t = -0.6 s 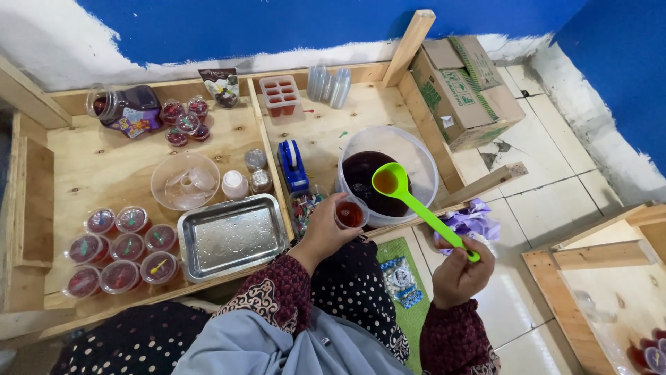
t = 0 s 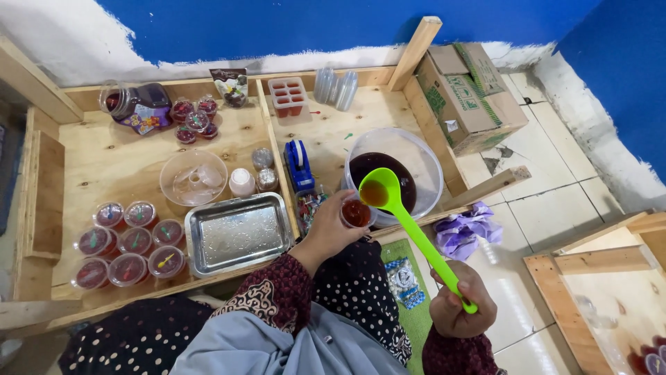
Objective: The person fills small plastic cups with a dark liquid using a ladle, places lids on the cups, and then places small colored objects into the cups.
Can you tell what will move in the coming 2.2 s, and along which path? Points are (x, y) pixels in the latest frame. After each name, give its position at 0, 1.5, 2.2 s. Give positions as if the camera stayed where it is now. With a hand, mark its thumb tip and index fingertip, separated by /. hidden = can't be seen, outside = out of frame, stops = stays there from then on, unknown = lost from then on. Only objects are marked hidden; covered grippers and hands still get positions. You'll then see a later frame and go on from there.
green plastic ladle: (413, 231) (409, 200) (424, 208)
right hand: (457, 302)/(463, 283) (408, 210)/(415, 204) (458, 238)/(460, 231)

